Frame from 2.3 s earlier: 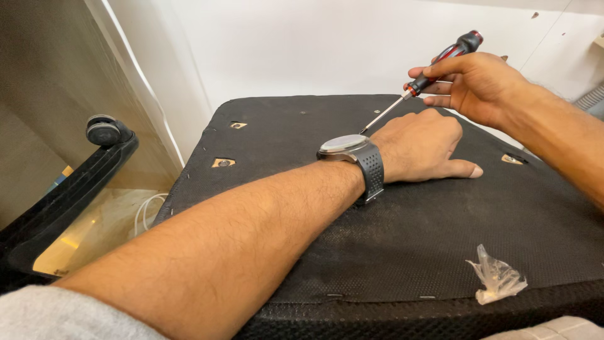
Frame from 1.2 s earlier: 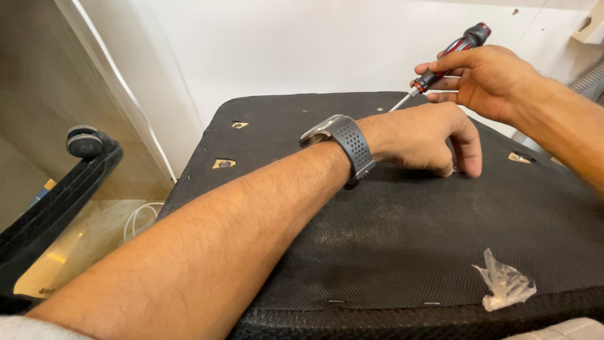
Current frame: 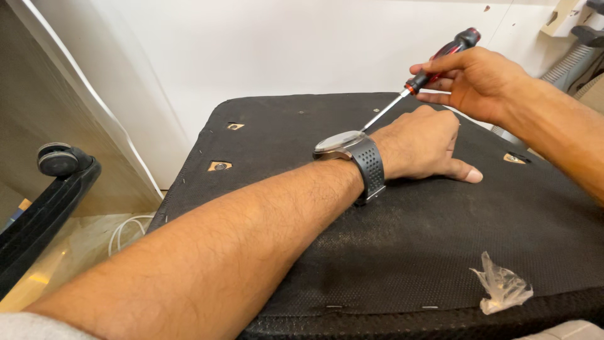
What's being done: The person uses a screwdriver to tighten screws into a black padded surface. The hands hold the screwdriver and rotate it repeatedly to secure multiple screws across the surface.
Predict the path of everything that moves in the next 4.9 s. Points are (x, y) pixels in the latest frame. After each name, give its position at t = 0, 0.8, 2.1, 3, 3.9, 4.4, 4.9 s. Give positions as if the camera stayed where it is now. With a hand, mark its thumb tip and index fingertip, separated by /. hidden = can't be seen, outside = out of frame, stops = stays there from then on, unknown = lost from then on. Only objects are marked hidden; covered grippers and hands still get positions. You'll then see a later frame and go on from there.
left hand: (469, 179)/(434, 165) (462, 180)/(482, 177) (456, 179)/(471, 179) (458, 179)/(437, 165) (390, 132)/(384, 114) (367, 135)/(358, 141) (370, 135)/(356, 144)
right hand: (428, 64)/(429, 66) (432, 72)/(430, 60) (435, 75)/(438, 67) (437, 68)/(434, 67) (440, 72)/(436, 74) (435, 70)/(434, 70) (437, 77)/(431, 62)

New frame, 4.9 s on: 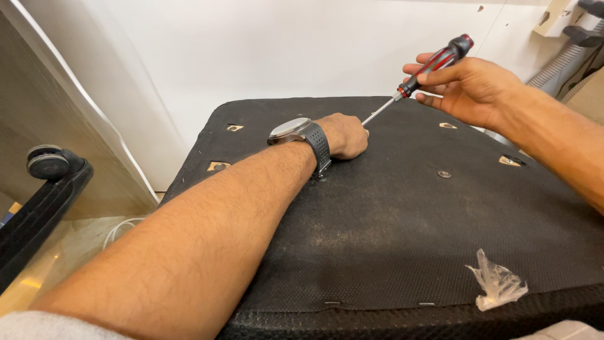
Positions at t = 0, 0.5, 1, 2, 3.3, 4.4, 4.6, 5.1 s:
red and black screwdriver: (412, 84) (413, 79) (413, 83) (414, 85) (415, 86) (403, 89) (402, 91) (406, 89)
left hand: (363, 135)/(351, 144) (365, 134)/(351, 142) (365, 134)/(351, 144) (365, 135)/(351, 145) (362, 136)/(351, 143) (369, 144)/(344, 129) (366, 142)/(344, 133) (373, 145)/(355, 145)
right hand: (426, 77)/(420, 63) (428, 72)/(421, 57) (423, 73)/(422, 67) (425, 69)/(423, 64) (413, 68)/(414, 70) (417, 81)/(410, 69) (411, 74)/(412, 77) (415, 70)/(415, 68)

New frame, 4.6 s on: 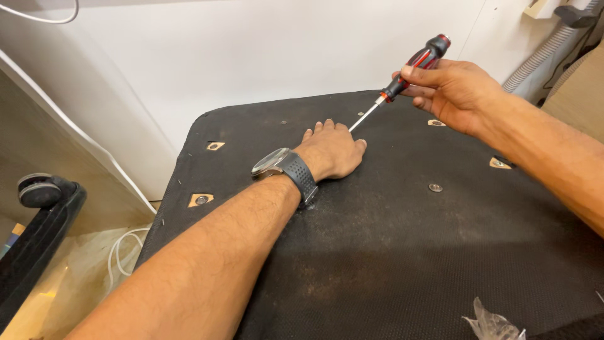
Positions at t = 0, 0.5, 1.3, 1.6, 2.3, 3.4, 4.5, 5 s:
left hand: (361, 142)/(339, 132) (368, 146)/(350, 144) (374, 143)/(354, 147) (363, 142)/(350, 147) (349, 141)/(340, 145) (349, 141)/(342, 145) (358, 135)/(345, 141) (359, 136)/(345, 142)
right hand: (406, 68)/(407, 71) (410, 64)/(410, 61) (414, 62)/(411, 61) (415, 65)/(403, 50) (411, 55)/(410, 47) (404, 57)/(406, 61) (400, 61)/(396, 61) (400, 70)/(393, 65)

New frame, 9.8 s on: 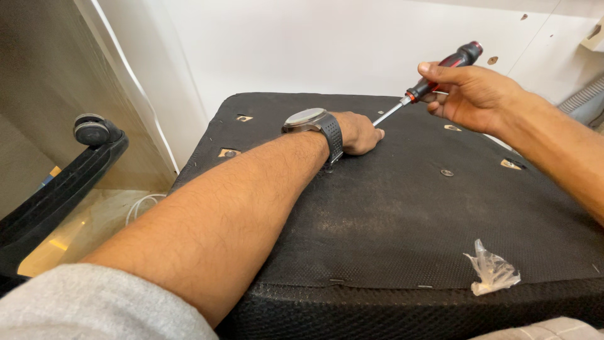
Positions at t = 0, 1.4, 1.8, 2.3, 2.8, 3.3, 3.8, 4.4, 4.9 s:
red and black screwdriver: (422, 89) (417, 89) (416, 94) (412, 94) (412, 93) (413, 94) (413, 91) (411, 92) (413, 97)
right hand: (421, 67)/(427, 74) (427, 71)/(426, 73) (426, 75)/(426, 77) (431, 85)/(426, 78) (423, 80)/(418, 80) (430, 83)/(421, 74) (424, 74)/(422, 78) (428, 82)/(420, 71) (421, 73)/(420, 79)

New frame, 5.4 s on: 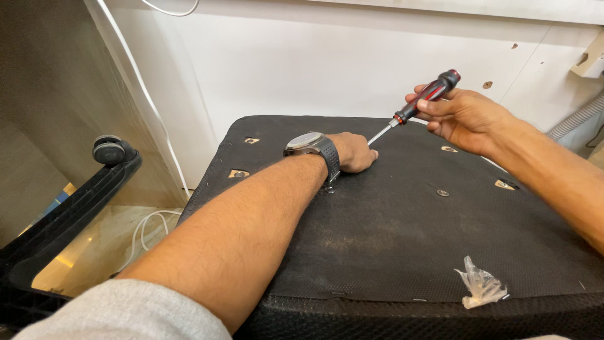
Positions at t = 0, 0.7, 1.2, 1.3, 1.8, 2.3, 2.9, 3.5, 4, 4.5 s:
left hand: (379, 155)/(361, 160) (371, 81)/(374, 81) (400, 158)/(371, 158) (399, 157)/(370, 157) (399, 158)/(372, 159) (397, 157)/(369, 159) (397, 158)/(369, 160) (396, 158)/(367, 158) stops
right hand: (422, 103)/(418, 95) (425, 91)/(421, 92) (428, 99)/(423, 98) (428, 105)/(423, 94) (420, 97)/(418, 98) (428, 95)/(422, 95) (416, 96)/(420, 102) (418, 100)/(419, 98) (426, 104)/(421, 94) (420, 99)/(419, 96)

